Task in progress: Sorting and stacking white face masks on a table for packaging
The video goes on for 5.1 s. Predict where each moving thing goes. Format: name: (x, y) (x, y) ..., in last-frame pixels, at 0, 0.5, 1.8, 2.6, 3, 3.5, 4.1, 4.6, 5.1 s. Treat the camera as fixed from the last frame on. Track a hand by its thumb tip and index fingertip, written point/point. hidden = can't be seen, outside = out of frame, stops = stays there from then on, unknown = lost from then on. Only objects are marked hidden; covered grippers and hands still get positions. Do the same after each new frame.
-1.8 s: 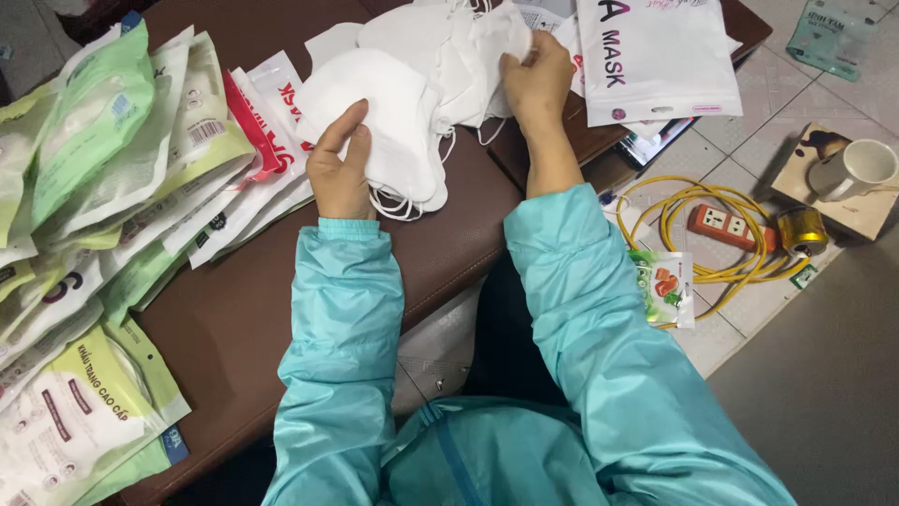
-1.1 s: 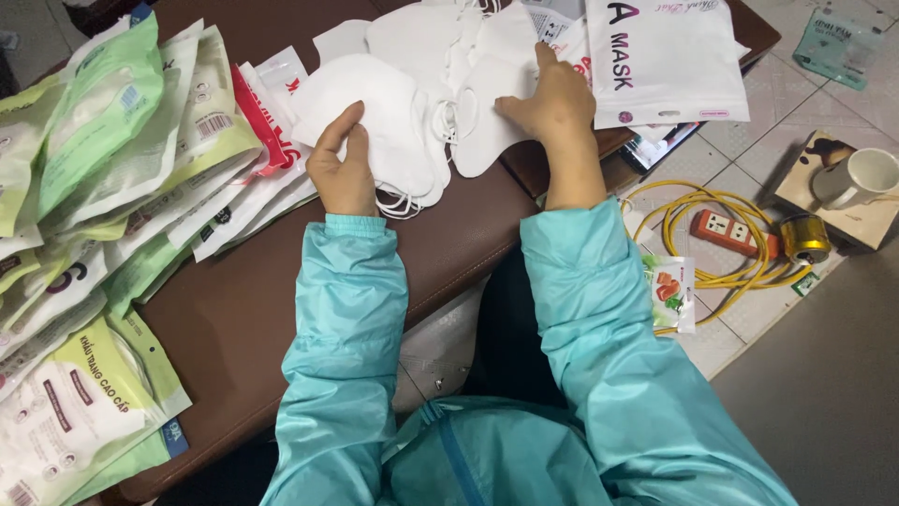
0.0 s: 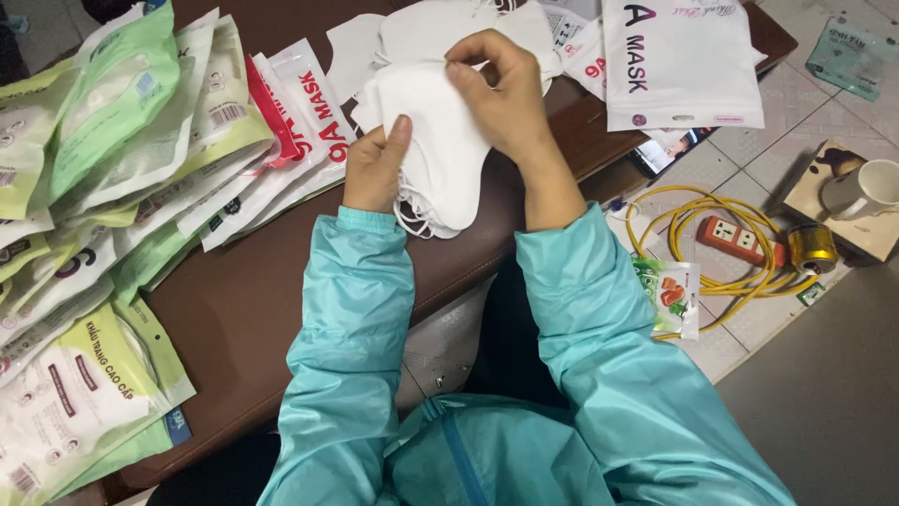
stack of white face masks: (419, 148) (401, 128) (405, 127) (387, 122) (390, 121) (391, 124) (391, 123) (398, 121) (401, 126)
white folded face mask: (433, 134) (410, 113) hidden hidden hidden hidden hidden hidden hidden
white folded face mask: hidden hidden (412, 108) (390, 100) (395, 101) (396, 107) (389, 109) hidden hidden
white folded face mask: hidden hidden hidden (478, 74) (480, 69) (481, 67) (456, 48) (396, 96) (398, 100)
left hand: (405, 122)/(392, 163) (374, 108)/(387, 102) (388, 122)/(322, 75) (358, 119)/(347, 92) (360, 110)/(355, 92) (363, 110)/(359, 95) (353, 100)/(363, 91) (370, 110)/(373, 104) (380, 114)/(383, 102)
right hand: (450, 67)/(450, 60) (451, 85)/(457, 71) (489, 32)/(480, 33) (504, 62)/(511, 16) (475, 78)/(524, 20) (505, 56)/(505, 56) (510, 16)/(513, 23) (496, 58)/(531, 20) (506, 71)/(510, 49)

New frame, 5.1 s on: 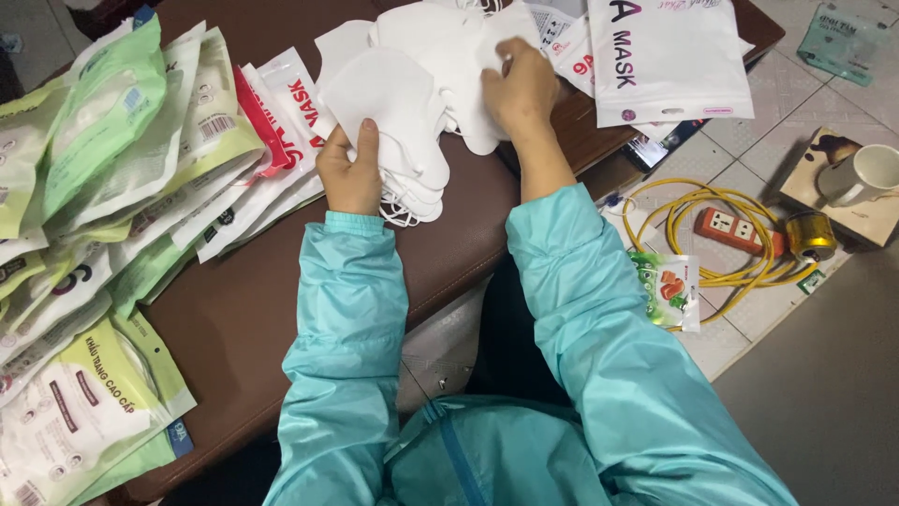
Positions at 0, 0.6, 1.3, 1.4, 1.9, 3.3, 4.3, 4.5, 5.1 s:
stack of white face masks: (389, 132) (396, 138) (408, 149) (407, 146) (390, 135) (390, 131) stops
white folded face mask: (475, 77) (396, 103) (408, 96) (395, 94) (378, 109) hidden hidden hidden hidden
white folded face mask: hidden hidden (478, 80) (475, 81) (448, 75) (381, 110) hidden hidden hidden
white folded face mask: hidden hidden hidden hidden hidden (477, 79) (404, 100) (401, 112) (394, 113)
left hand: (368, 121)/(370, 110) (364, 113)/(372, 104) (388, 121)/(392, 117) (374, 118)/(382, 129) (355, 134)/(294, 86) (349, 123)/(346, 103) (365, 118)/(343, 99) (375, 113)/(313, 74) (365, 111)/(368, 100)
right hand: (493, 73)/(496, 51) (413, 93)/(423, 49) (483, 90)/(503, 58) (489, 85)/(491, 74) (459, 47)/(461, 48) (489, 74)/(498, 62) (436, 53)/(469, 8) (410, 86)/(441, 23) (470, 86)/(519, 26)

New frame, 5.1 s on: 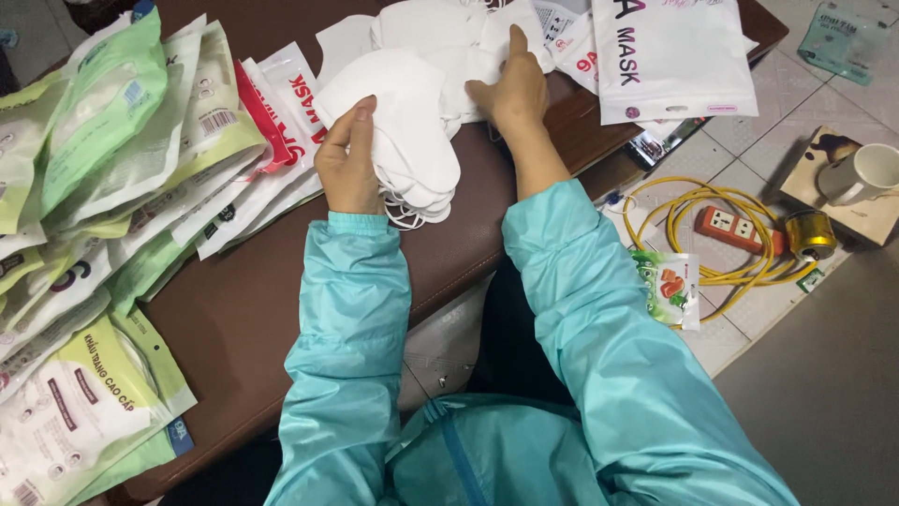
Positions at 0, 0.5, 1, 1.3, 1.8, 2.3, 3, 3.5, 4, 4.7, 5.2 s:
stack of white face masks: (396, 132) (396, 130) (383, 122) (371, 112) (363, 109) (382, 119) (388, 123) (390, 123) (390, 126) (405, 130) (407, 130)
white folded face mask: (489, 56) (464, 35) (365, 98) (360, 97) (357, 99) (375, 108) (380, 110) (382, 110) (379, 112) hidden hidden
small bunch of white face masks: hidden hidden hidden (441, 177) (458, 108) (483, 91) (485, 103) (485, 103) (485, 103) hidden hidden
white folded face mask: hidden hidden hidden hidden hidden hidden (467, 74) (468, 72) (452, 45) (402, 96) (400, 98)
left hand: (364, 111)/(367, 99) (363, 107)/(365, 97) (346, 109)/(346, 96) (332, 106)/(327, 87) (334, 105)/(328, 88) (361, 109)/(355, 99) (367, 112)/(367, 106) (367, 113)/(371, 112) (364, 109)/(374, 112) (353, 114)/(314, 84) (325, 110)/(331, 88)
right hand: (470, 85)/(519, 25) (506, 8)/(506, 8) (443, 57)/(444, 59) (413, 116)/(428, 60) (442, 87)/(457, 48) (479, 83)/(519, 24) (489, 86)/(513, 41) (498, 82)/(509, 50) (497, 22)/(501, 6) (426, 72)/(426, 68) (431, 68)/(429, 63)

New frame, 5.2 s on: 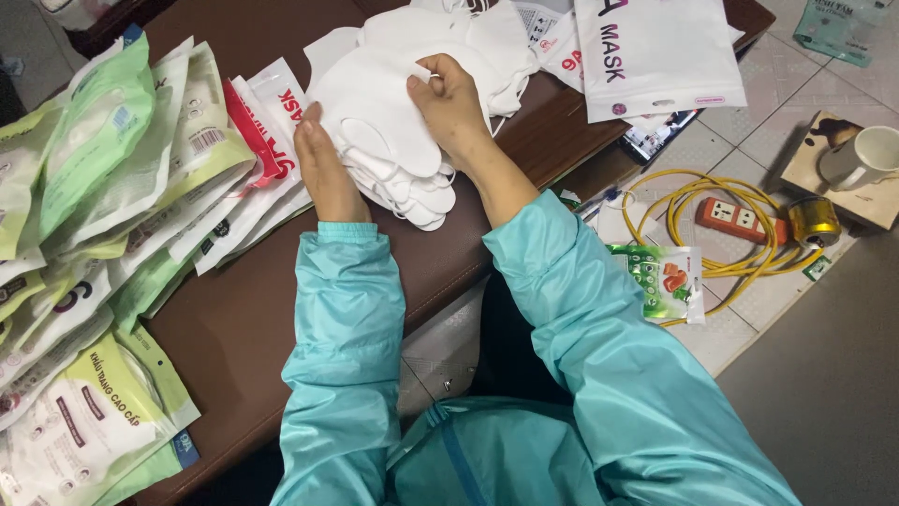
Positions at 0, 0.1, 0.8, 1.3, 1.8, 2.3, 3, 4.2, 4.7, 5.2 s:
white folded face mask: hidden hidden (452, 90) (454, 86) (470, 47) (387, 101) (390, 94) (380, 120) (381, 121) hidden
white folded face mask: hidden hidden hidden hidden hidden hidden hidden (457, 86) (457, 85) (413, 58)
left hand: (306, 126)/(313, 103) (345, 123)/(294, 104) (353, 133)/(327, 120) (356, 132)/(339, 115) (343, 126)/(334, 114) (337, 119)/(349, 140) (321, 119)/(343, 94) (352, 130)/(348, 110) (353, 131)/(350, 109) (347, 117)/(347, 108)
right hand: (411, 78)/(410, 72) (405, 82)/(405, 77) (458, 84)/(493, 34) (469, 86)/(480, 67) outside (407, 61)/(398, 67) (410, 61)/(409, 58) (466, 88)/(490, 52) (467, 87)/(482, 62) (443, 34)/(454, 43)

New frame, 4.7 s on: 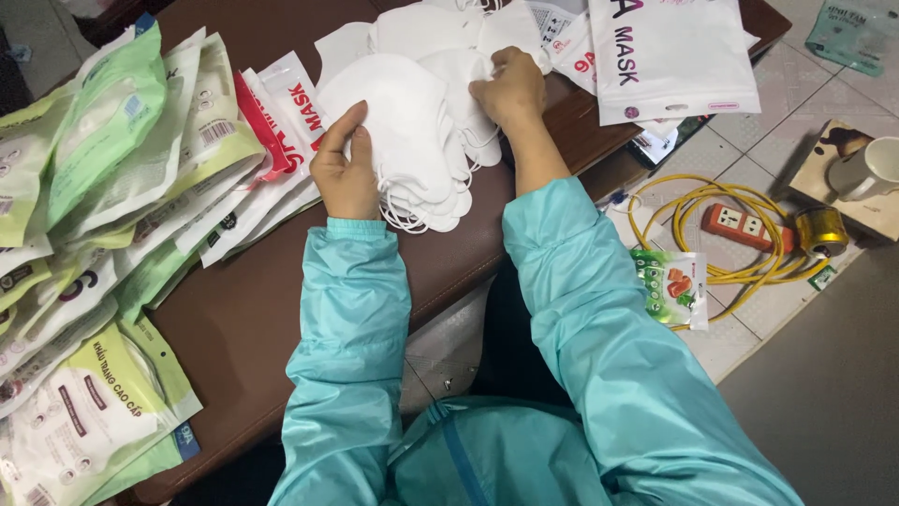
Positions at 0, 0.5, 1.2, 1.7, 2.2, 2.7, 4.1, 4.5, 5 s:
white folded face mask: (466, 84) (424, 57) (379, 108) (379, 108) (377, 113) hidden hidden hidden hidden
white folded face mask: hidden hidden (468, 92) (468, 77) (490, 53) (427, 82) (387, 114) (389, 124) hidden
white folded face mask: hidden hidden hidden hidden hidden hidden (469, 70) (471, 42) (410, 84)
left hand: (362, 129)/(359, 107) (356, 114)/(356, 106) (352, 126)/(299, 91) (346, 128)/(298, 91) (349, 132)/(291, 90) (335, 115)/(361, 98) (348, 122)/(320, 97) (354, 129)/(354, 109) (366, 115)/(384, 123)
right hand: (476, 87)/(492, 63) (456, 34)/(467, 43) (454, 86)/(498, 40) (485, 51)/(496, 41) outside/(542, 3) (452, 39)/(455, 36) (487, 72)/(496, 61) (523, 5)/(524, 8) (454, 48)/(452, 38)

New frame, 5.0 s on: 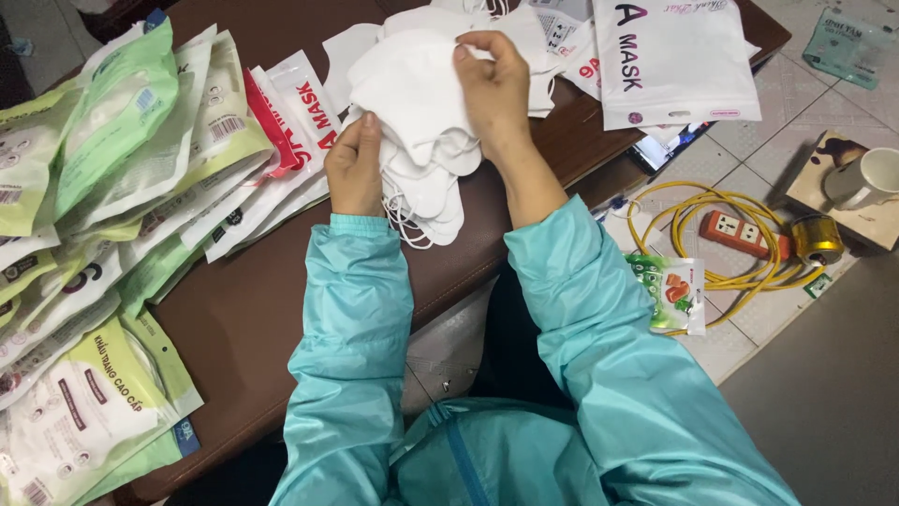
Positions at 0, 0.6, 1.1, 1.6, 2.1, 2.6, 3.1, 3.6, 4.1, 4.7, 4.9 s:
stack of white face masks: (410, 155) (404, 145) (415, 150) (396, 127) (401, 131) (399, 138) (398, 126) (375, 117) (378, 119) (395, 137) (401, 140)
white folded face mask: (414, 87) (400, 114) hidden hidden hidden hidden hidden hidden hidden hidden hidden
white folded face mask: hidden (455, 51) (424, 87) (381, 85) (388, 97) (382, 104) hidden hidden hidden hidden hidden
white folded face mask: hidden hidden hidden (477, 73) (473, 84) (471, 56) (388, 72) (349, 83) (357, 88) hidden hidden
white folded face mask: hidden hidden hidden hidden hidden hidden hidden (458, 86) (456, 89) (442, 70) (404, 112)
left hand: (371, 117)/(388, 125) (369, 122)/(374, 124) (369, 116)/(379, 116) (351, 121)/(347, 114) (365, 126)/(299, 90) (363, 126)/(360, 109) (357, 113)/(372, 130) (336, 117)/(333, 104) (343, 117)/(350, 119) (355, 117)/(350, 155) (360, 111)/(352, 155)
right hand: (459, 53)/(458, 42) (526, 17)/(525, 14) (481, 41)/(476, 36) (478, 60)/(506, 42) (493, 67)/(494, 66) (524, 16)/(528, 26) (376, 118)/(372, 94) (476, 76)/(511, 49) (492, 68)/(492, 67) (482, 33)/(485, 32) (439, 75)/(444, 74)

